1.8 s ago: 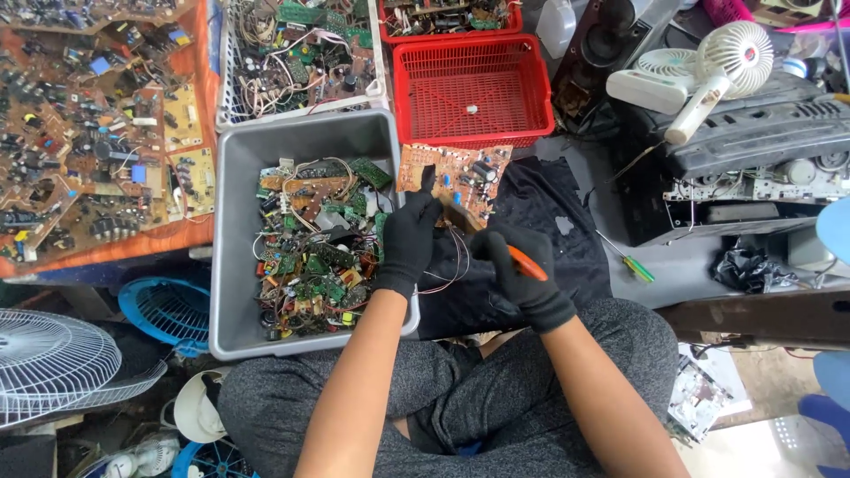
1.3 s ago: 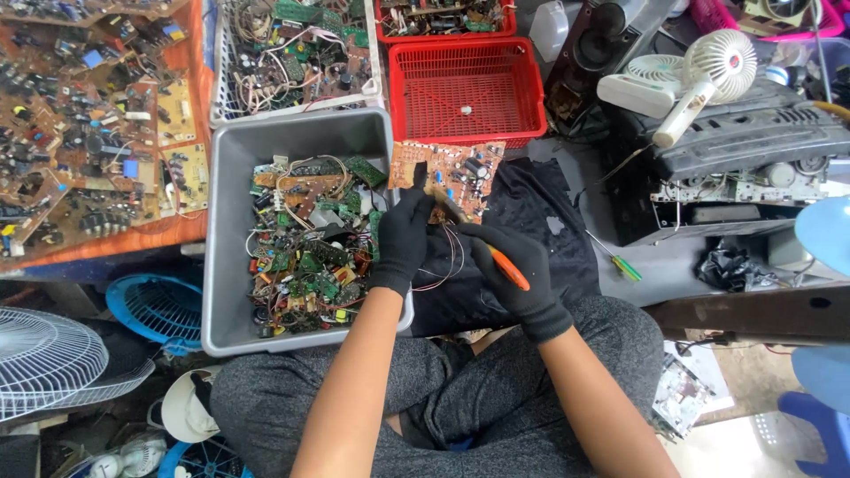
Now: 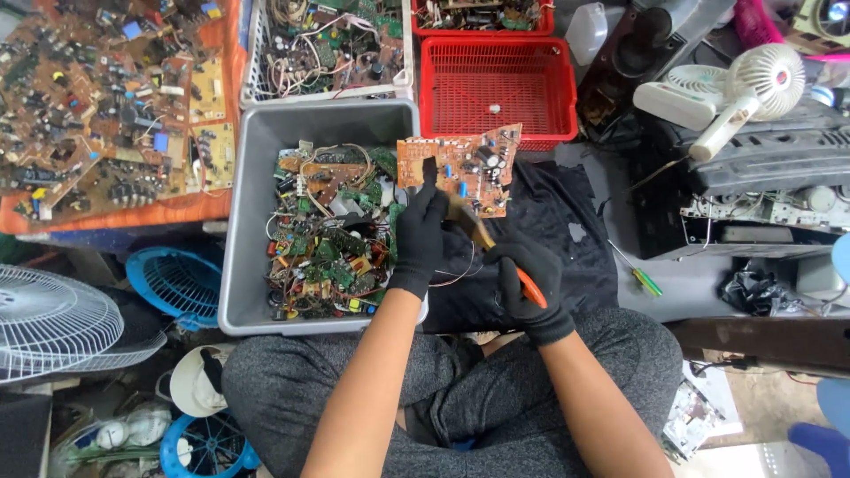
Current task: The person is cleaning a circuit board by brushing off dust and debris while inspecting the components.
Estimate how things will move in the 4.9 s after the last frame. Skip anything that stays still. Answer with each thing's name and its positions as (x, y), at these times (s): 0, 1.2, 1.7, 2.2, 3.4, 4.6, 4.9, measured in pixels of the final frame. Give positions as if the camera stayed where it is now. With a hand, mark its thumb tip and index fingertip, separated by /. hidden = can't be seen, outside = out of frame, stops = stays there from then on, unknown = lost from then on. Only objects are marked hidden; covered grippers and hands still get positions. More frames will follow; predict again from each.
orange-handled paintbrush: (494, 250) (499, 233) (498, 233) (495, 236) (486, 252) stops
right hand: (497, 253)/(490, 241) (496, 254)/(489, 244) (496, 251)/(489, 240) (486, 250)/(483, 233) (484, 255)/(475, 250) (474, 254)/(473, 244) (472, 252)/(472, 239)

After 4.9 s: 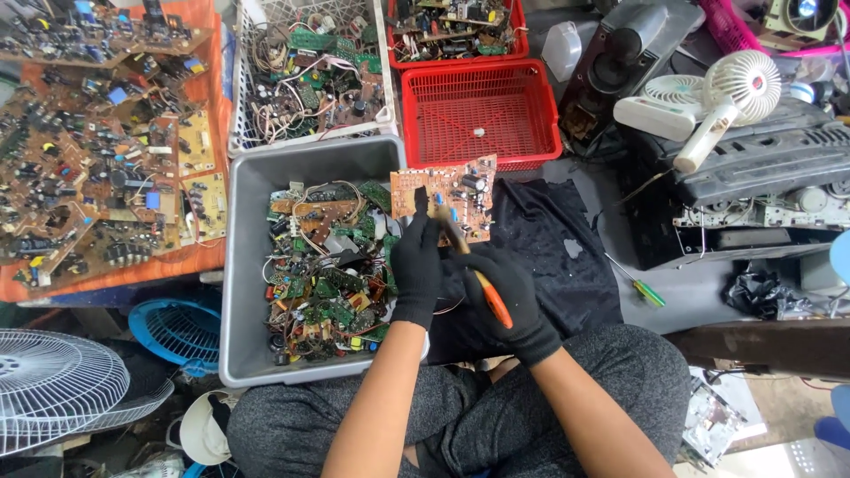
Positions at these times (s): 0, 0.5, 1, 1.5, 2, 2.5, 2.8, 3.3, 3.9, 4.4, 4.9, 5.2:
orange-handled paintbrush: (474, 266) (474, 267) (491, 261) (479, 267) (478, 265) (473, 259) (473, 259) (473, 259) (489, 255) (475, 256) stops
left hand: (438, 216)/(424, 200) (434, 219)/(423, 209) (433, 218)/(420, 212) (437, 213)/(423, 204) (434, 217)/(423, 206) (436, 216)/(426, 202) (437, 215)/(432, 205) (433, 216)/(436, 215) (436, 215)/(425, 204) stops
right hand: (462, 271)/(461, 258) (463, 275)/(458, 264) (480, 262)/(475, 253) (468, 263)/(461, 256) (467, 278)/(464, 252) (455, 265)/(457, 244) (462, 264)/(459, 245) (459, 269)/(457, 246) (480, 255)/(472, 241) (462, 264)/(462, 248) stops

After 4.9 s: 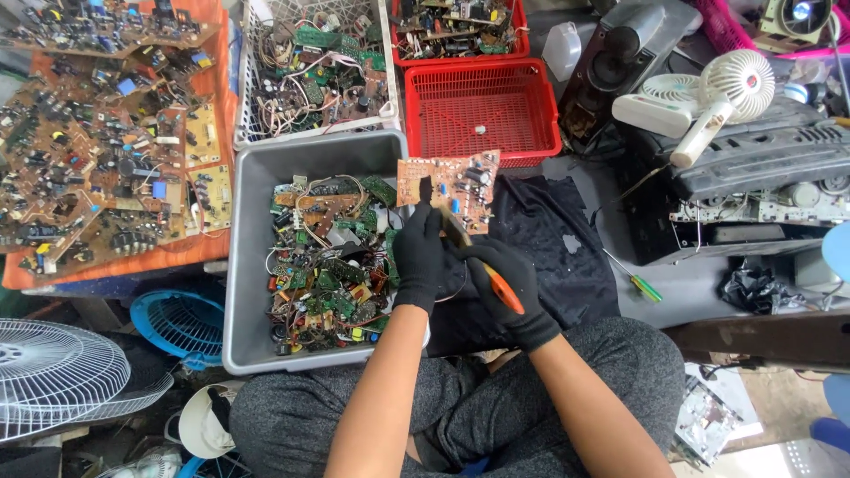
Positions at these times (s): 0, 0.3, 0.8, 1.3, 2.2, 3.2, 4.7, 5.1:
orange-handled paintbrush: (478, 258) (478, 260) (477, 259) (483, 265) (481, 261) (484, 258) (489, 229) (494, 216)
right hand: (464, 262)/(461, 253) (463, 259)/(463, 248) (464, 264)/(462, 254) (471, 267)/(466, 260) (467, 269)/(464, 256) (468, 266)/(468, 245) (472, 218)/(466, 221) (486, 200)/(486, 209)

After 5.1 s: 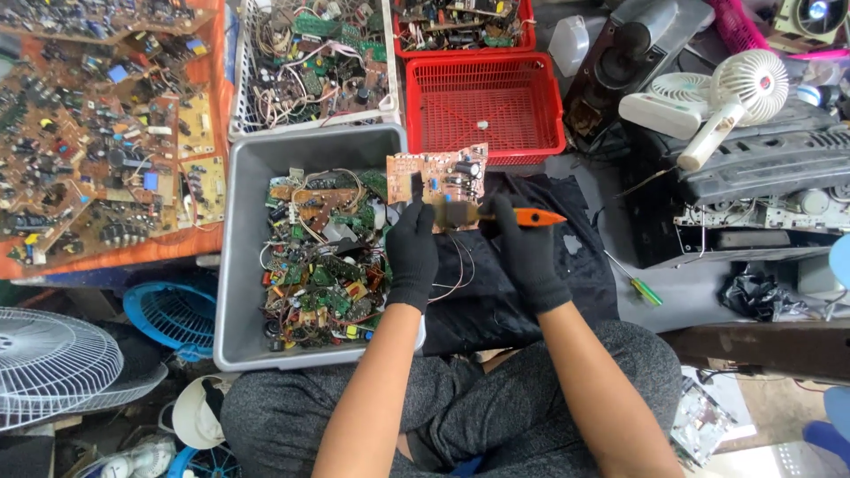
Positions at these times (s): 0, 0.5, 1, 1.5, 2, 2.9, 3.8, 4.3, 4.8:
brown circuit board with wires: (437, 190) (436, 188) (445, 189) (445, 189) (445, 190) (442, 188) (432, 186) (448, 186) (454, 183)
orange-handled paintbrush: (497, 215) (493, 213) (496, 213) (503, 205) (490, 209) (502, 231) (476, 249) (509, 215) (517, 211)
right hand: (488, 198)/(489, 207) (500, 207)/(478, 199) (500, 209)/(485, 205) (503, 205)/(489, 199) (488, 216)/(479, 208) (515, 214)/(495, 232) (465, 243)/(463, 246) (498, 203)/(495, 208) (496, 201)/(499, 197)

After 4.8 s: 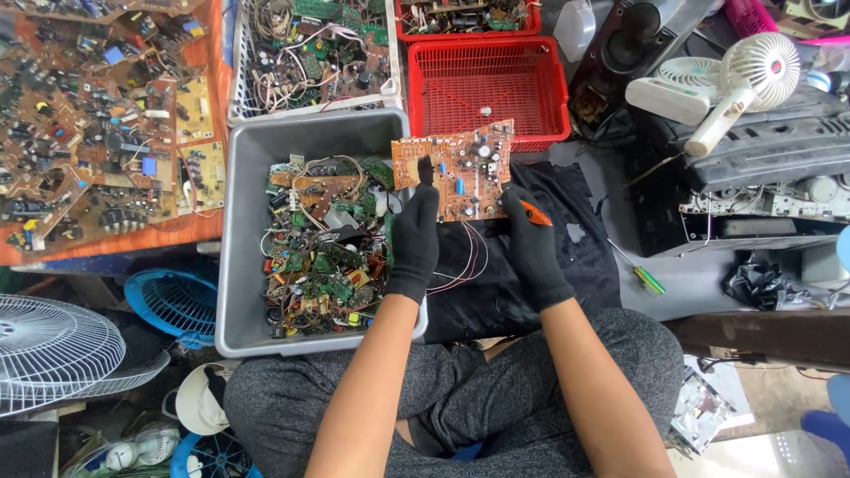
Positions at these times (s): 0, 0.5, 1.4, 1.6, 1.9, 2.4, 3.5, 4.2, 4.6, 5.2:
brown circuit board with wires: (454, 175) (449, 176) (454, 179) (451, 180) (449, 178) (441, 171) stops
orange-handled paintbrush: (518, 203) (517, 200) (525, 194) (521, 197) (549, 179) (496, 248) (496, 246) (479, 259) (505, 238) (520, 229)
left hand: (434, 193)/(426, 184) (437, 191)/(426, 181) (440, 188)/(406, 196) (434, 195)/(413, 205) (434, 191)/(397, 211) (440, 178)/(425, 187) (438, 167)/(420, 193) (432, 181)/(428, 218) (428, 167)/(427, 213) (433, 167)/(425, 219)
right hand: (497, 193)/(500, 189) (498, 190)/(502, 184) (512, 183)/(508, 185) (514, 187)/(512, 187) (534, 179)/(538, 161) (500, 251)/(481, 246) (490, 248)/(486, 248) (473, 269)/(466, 263) (505, 247)/(491, 248) (524, 228)/(507, 238)

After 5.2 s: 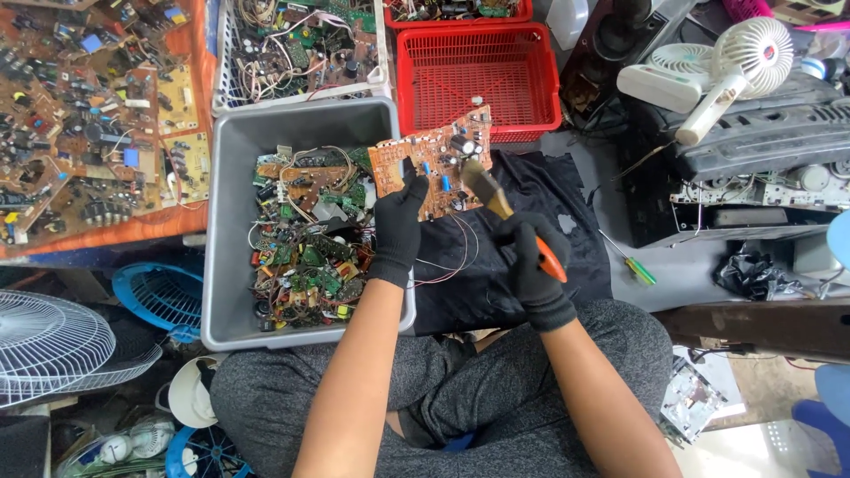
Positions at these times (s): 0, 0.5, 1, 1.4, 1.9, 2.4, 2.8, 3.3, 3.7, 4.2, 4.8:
orange-handled paintbrush: (514, 222) (515, 215) (517, 221) (524, 217) (531, 218) (543, 220) (509, 235) (523, 226) (520, 228) (510, 235) (525, 223)
left hand: (425, 159)/(418, 212) (423, 183)/(419, 176) (423, 171)/(418, 217) (424, 166)/(418, 218) (424, 171)/(414, 220) (426, 169)/(417, 217) (422, 161)/(418, 214) (430, 167)/(420, 218) (428, 170)/(416, 220) (427, 170)/(416, 219) (421, 171)/(414, 219)
right hand: (518, 221)/(501, 231) (516, 211)/(503, 222) (524, 217)/(505, 223) (529, 227)/(512, 234) (540, 216)/(515, 229) (561, 215)/(526, 231) (512, 235)/(498, 237) (541, 217)/(511, 236) (538, 215)/(511, 237) (517, 219)/(502, 250) (531, 221)/(510, 232)

